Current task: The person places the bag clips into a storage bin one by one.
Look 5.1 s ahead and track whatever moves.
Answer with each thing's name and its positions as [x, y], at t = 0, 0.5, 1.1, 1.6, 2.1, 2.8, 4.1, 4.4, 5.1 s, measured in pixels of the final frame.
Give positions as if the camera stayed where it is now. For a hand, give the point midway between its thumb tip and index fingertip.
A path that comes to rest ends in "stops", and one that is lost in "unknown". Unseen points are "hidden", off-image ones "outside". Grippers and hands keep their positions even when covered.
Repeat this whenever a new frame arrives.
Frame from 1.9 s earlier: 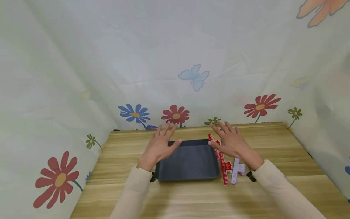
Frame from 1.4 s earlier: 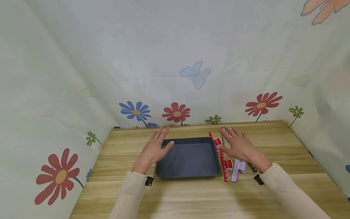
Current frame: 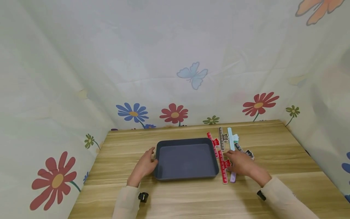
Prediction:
red bag clip: [224, 166] [224, 166] [225, 165] [224, 160] [222, 151] [208, 147] [185, 148] [179, 152] [169, 158]
right hand: [220, 160] [221, 163] [221, 160] [221, 156] [219, 149] [206, 145] [184, 146] [178, 150] [168, 155]

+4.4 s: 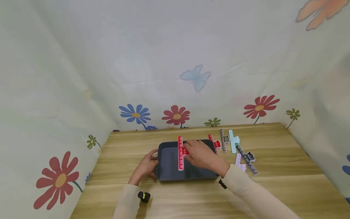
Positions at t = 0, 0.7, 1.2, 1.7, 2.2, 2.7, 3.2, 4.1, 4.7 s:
red bag clip: [182, 153] [172, 159] [168, 164] stops
right hand: [181, 151] [170, 156] [167, 160] [167, 160] [166, 160] [164, 160] [166, 160] [173, 155] [188, 153]

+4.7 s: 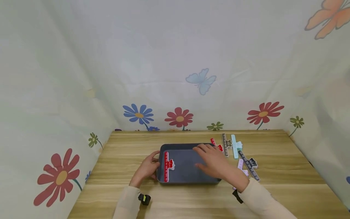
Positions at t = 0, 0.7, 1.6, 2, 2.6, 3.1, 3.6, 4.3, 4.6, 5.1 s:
black bag clip: [249, 165] [249, 165] [249, 165] [249, 165] [250, 165] [250, 165] [252, 165] [249, 160] [246, 157] [240, 155]
right hand: [190, 156] [215, 150] [240, 154] [246, 158] [247, 161] [245, 161] [246, 161] [244, 158] [242, 155] [237, 153]

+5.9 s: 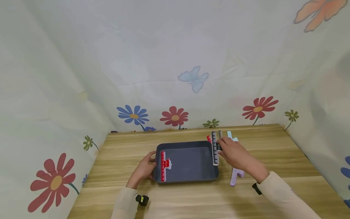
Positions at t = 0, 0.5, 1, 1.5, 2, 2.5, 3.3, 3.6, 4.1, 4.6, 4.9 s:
black bag clip: [215, 148] [202, 149] [194, 153] [187, 157] [181, 162] [176, 164] [174, 166] stops
right hand: [213, 146] [200, 147] [192, 150] [184, 154] [179, 159] [174, 161] [172, 163] [170, 163] [171, 163] [172, 158] [174, 157]

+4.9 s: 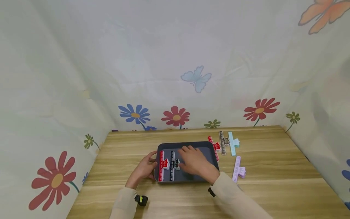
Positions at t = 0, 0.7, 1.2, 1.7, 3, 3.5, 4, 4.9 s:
right hand: [175, 157] [185, 148] [197, 140] [205, 137] [214, 144] [211, 144] [211, 145] [214, 142]

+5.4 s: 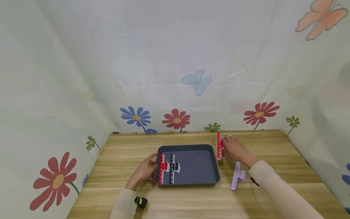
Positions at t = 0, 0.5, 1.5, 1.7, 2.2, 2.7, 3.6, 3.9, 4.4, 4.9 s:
red bag clip: [220, 146] [216, 145] [203, 153] [199, 156] [192, 158] [187, 163] [183, 167] [181, 167] stops
right hand: [217, 144] [214, 142] [200, 150] [196, 153] [190, 156] [186, 160] [182, 165] [179, 165] [179, 162] [184, 158]

